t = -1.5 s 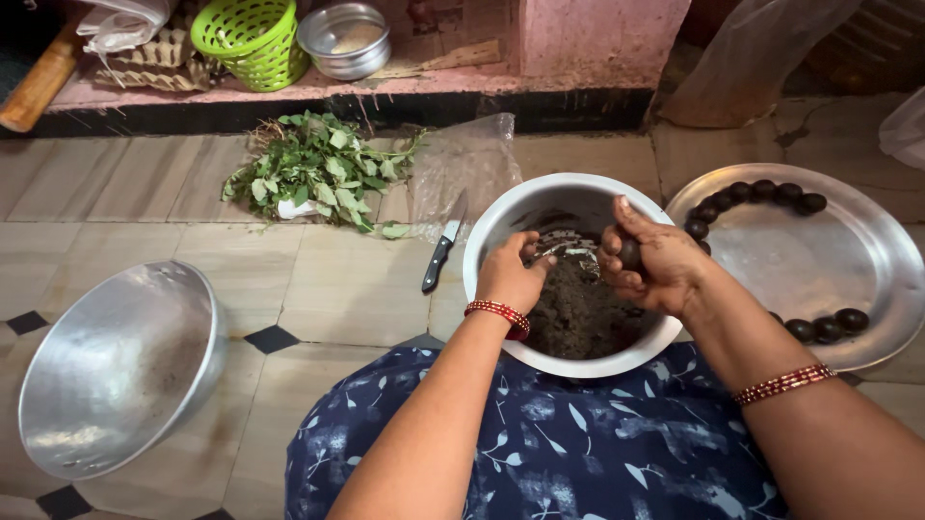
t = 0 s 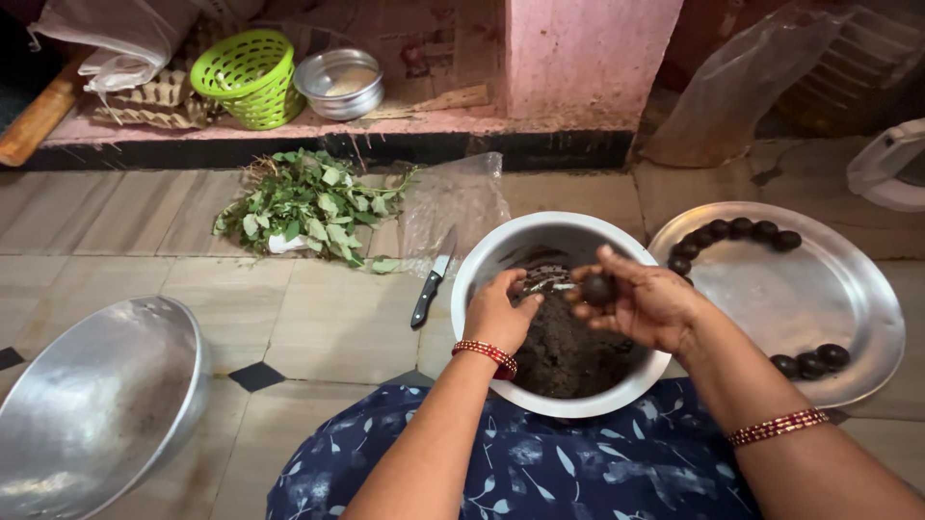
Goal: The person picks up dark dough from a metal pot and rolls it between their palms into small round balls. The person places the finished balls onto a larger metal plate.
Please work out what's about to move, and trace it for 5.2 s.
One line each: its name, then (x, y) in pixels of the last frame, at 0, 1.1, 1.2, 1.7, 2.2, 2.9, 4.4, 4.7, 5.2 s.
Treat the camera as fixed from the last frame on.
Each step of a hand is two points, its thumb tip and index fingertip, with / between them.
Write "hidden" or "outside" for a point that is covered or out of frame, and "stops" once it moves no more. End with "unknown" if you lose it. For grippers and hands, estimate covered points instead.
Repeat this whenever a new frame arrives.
dark dough ball: (597, 289) (618, 282) (611, 289) (606, 292) (603, 276) (613, 272) (614, 287) (581, 283) (612, 290)
right hand: (609, 248)/(583, 278) (617, 228)/(608, 282) (607, 235)/(593, 286) (604, 239)/(593, 284) (613, 229)/(581, 268) (625, 225)/(591, 266) (612, 232)/(600, 283) (596, 254)/(571, 273) (608, 234)/(596, 283)

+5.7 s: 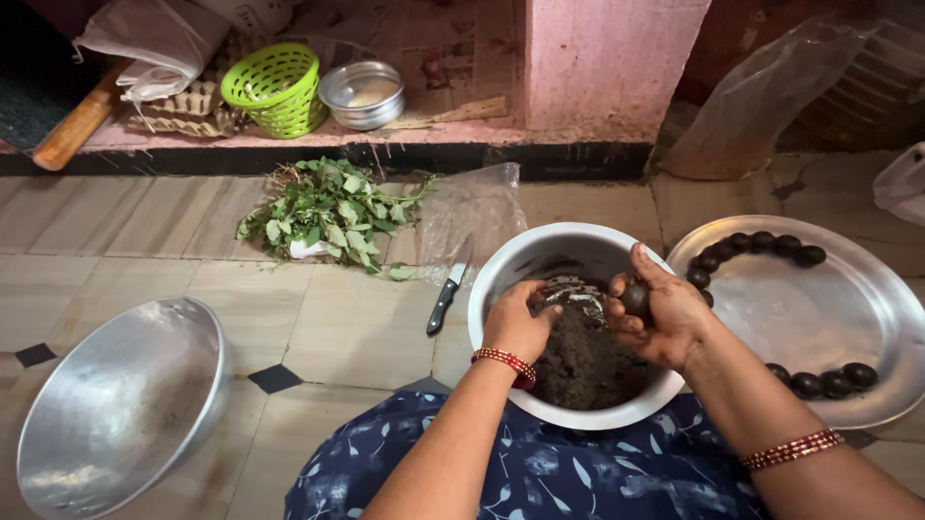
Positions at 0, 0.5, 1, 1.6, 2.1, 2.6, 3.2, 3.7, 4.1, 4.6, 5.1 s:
dark dough ball: (636, 298) (639, 287) (606, 289) (587, 320) (571, 346) (568, 360) (567, 356) (566, 360) (574, 357) (587, 357) (596, 356)
left hand: (558, 309)/(540, 284) (558, 311)/(541, 287) (559, 312)/(543, 287) (501, 266)/(530, 253) (527, 272)/(581, 275) (518, 288)/(603, 281) (492, 277)/(575, 281) (501, 282)/(584, 274) (524, 280)/(598, 291) (532, 291)/(612, 294) (537, 290)/(616, 303)
right hand: (640, 243)/(624, 289) (655, 243)/(618, 281) (626, 265)/(599, 276) (587, 288)/(557, 288) (581, 277)/(605, 262) (571, 289)/(591, 272) (574, 298)/(594, 291) (575, 303)/(585, 297) (587, 274)/(573, 281) (598, 265)/(591, 278) (604, 257)/(600, 275)

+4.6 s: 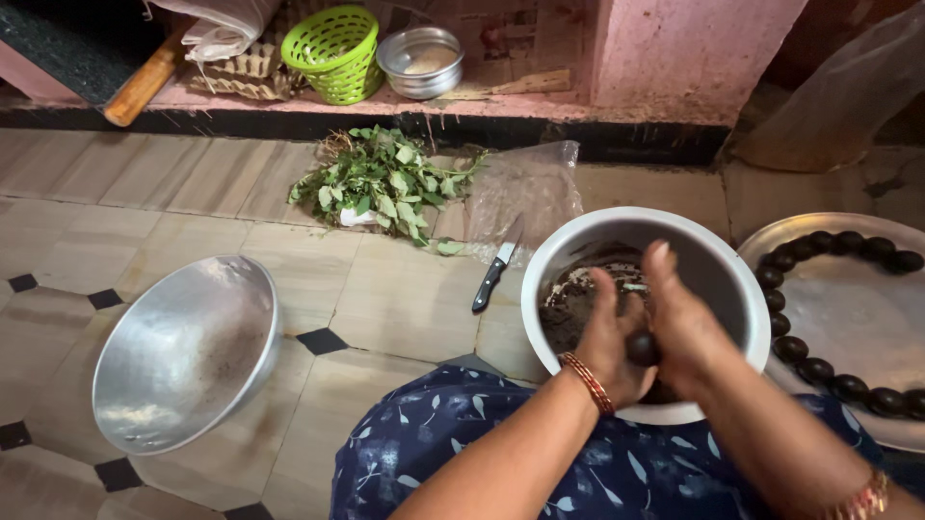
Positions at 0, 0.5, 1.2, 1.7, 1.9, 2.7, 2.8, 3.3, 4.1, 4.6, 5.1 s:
dark dough ball: (643, 347) (652, 346) (625, 353) (622, 355) (650, 337) (623, 355) (629, 351) (635, 357) (623, 352) (621, 330) (564, 286)
left hand: (590, 274)/(674, 283) (595, 274)/(677, 293) (547, 261)/(639, 274) (553, 254)/(643, 269) (560, 256)/(656, 276) (564, 257)/(652, 268) (550, 253)/(640, 269) (565, 266)/(663, 280) (572, 268)/(679, 281) (545, 265)/(667, 264) (480, 242)/(592, 211)
right hand: (668, 251)/(651, 265) (673, 243)/(660, 262) (645, 296)/(643, 291) (647, 300)/(625, 292) (668, 250)/(682, 267) (654, 281)/(614, 290) (652, 286)/(639, 285) (657, 288)/(655, 287) (641, 290)/(662, 278) (701, 240)/(692, 218) (646, 337)/(644, 253)

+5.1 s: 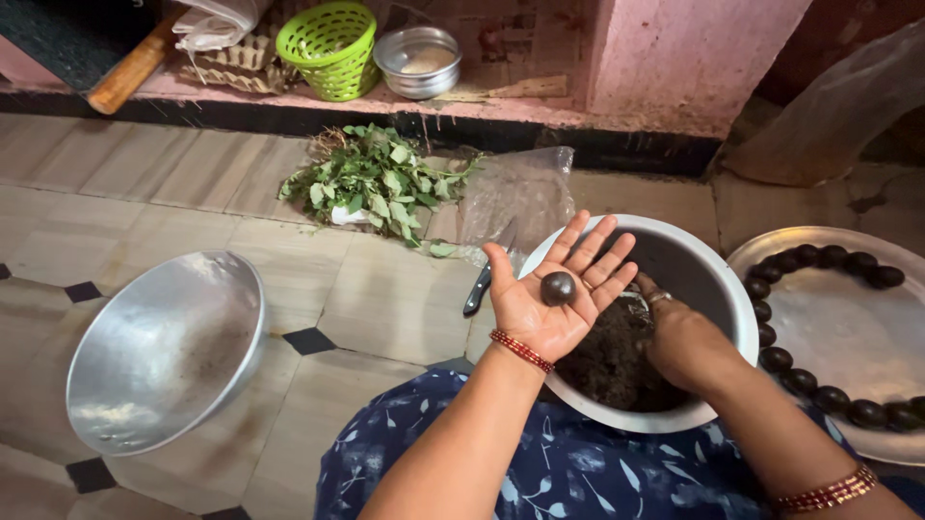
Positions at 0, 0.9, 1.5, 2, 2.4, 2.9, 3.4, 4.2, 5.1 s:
dark dough ball: (558, 287) (607, 324) (632, 325) (635, 333) (637, 337) (652, 339) (654, 338) (642, 343) (625, 339)
left hand: (474, 240)/(588, 212) (527, 257)/(642, 244) (564, 266)/(623, 263) (563, 268)/(635, 270) (551, 267)/(628, 275) (566, 272)/(639, 282) (574, 285)/(684, 285) (549, 270)/(639, 273) (595, 253)/(558, 220)
right hand: (636, 340)/(637, 256) (623, 260)/(695, 181) (642, 282)/(667, 234) (681, 245)/(663, 237) (659, 258)/(660, 263) (665, 242)/(646, 257) (662, 237)/(651, 250) (649, 269)/(644, 264) (662, 281)/(603, 299)

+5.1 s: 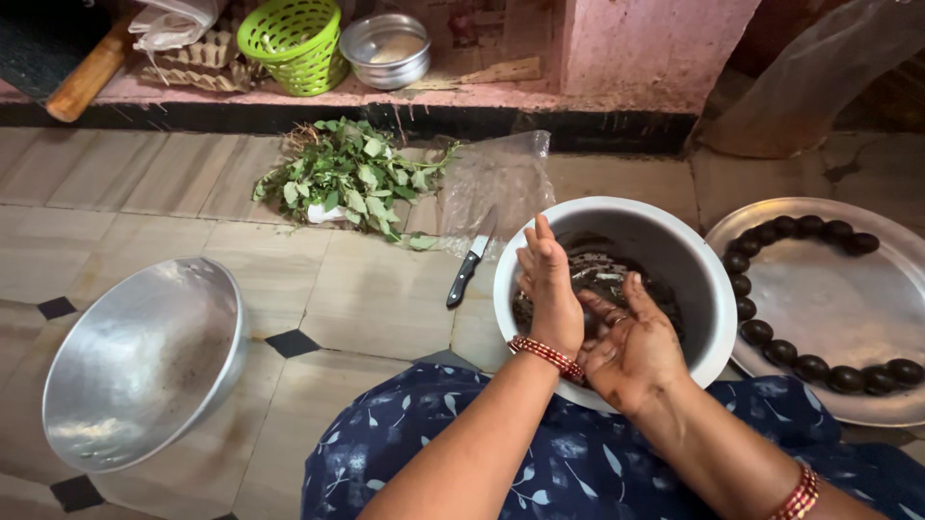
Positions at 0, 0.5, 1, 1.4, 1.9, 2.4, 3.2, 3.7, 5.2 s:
dark dough ball: (590, 326) (781, 218) (913, 270) (890, 259) (882, 257) (885, 259) stops
left hand: (572, 243)/(533, 212) (459, 232)/(491, 201) (475, 219)/(509, 199) (485, 219)/(520, 207) (487, 220)/(518, 206) (498, 216)/(537, 203) (505, 219)/(545, 207) (500, 220)/(544, 208) (512, 222)/(555, 213)
right hand: (638, 267)/(583, 288) (808, 205)/(795, 214) (893, 281)/(915, 263) (873, 271)/(896, 252) (863, 266)/(894, 250) (816, 254)/(818, 225) (612, 337)/(602, 324) (574, 353)/(598, 319) (646, 247)/(654, 284)

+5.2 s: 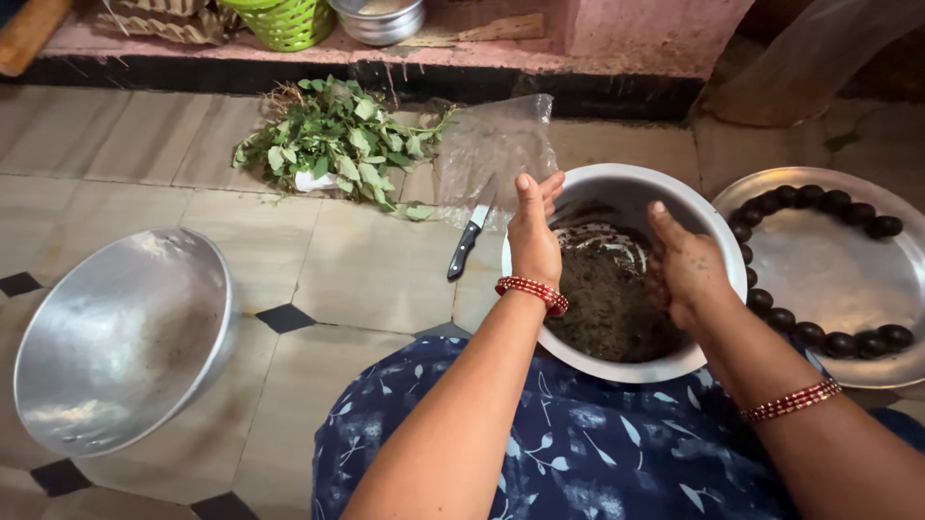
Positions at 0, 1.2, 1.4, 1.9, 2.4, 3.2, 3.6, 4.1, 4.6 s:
dark dough ball: hidden (658, 229) (663, 243) (667, 224) (652, 248) (638, 236) (656, 235) (680, 234) (681, 219)
left hand: (519, 183)/(559, 176) (524, 192)/(562, 190) (524, 192)/(562, 190) (520, 193)/(559, 190) (518, 194)/(552, 195) (517, 194)/(543, 193) (530, 195)/(559, 196) stops
right hand: (652, 210)/(658, 248) (650, 197)/(632, 214) (664, 184)/(658, 227) (667, 185)/(642, 207) (655, 191)/(642, 227) (658, 191)/(630, 214) (694, 169)/(694, 222) (677, 172)/(678, 218) (688, 171)/(662, 202)

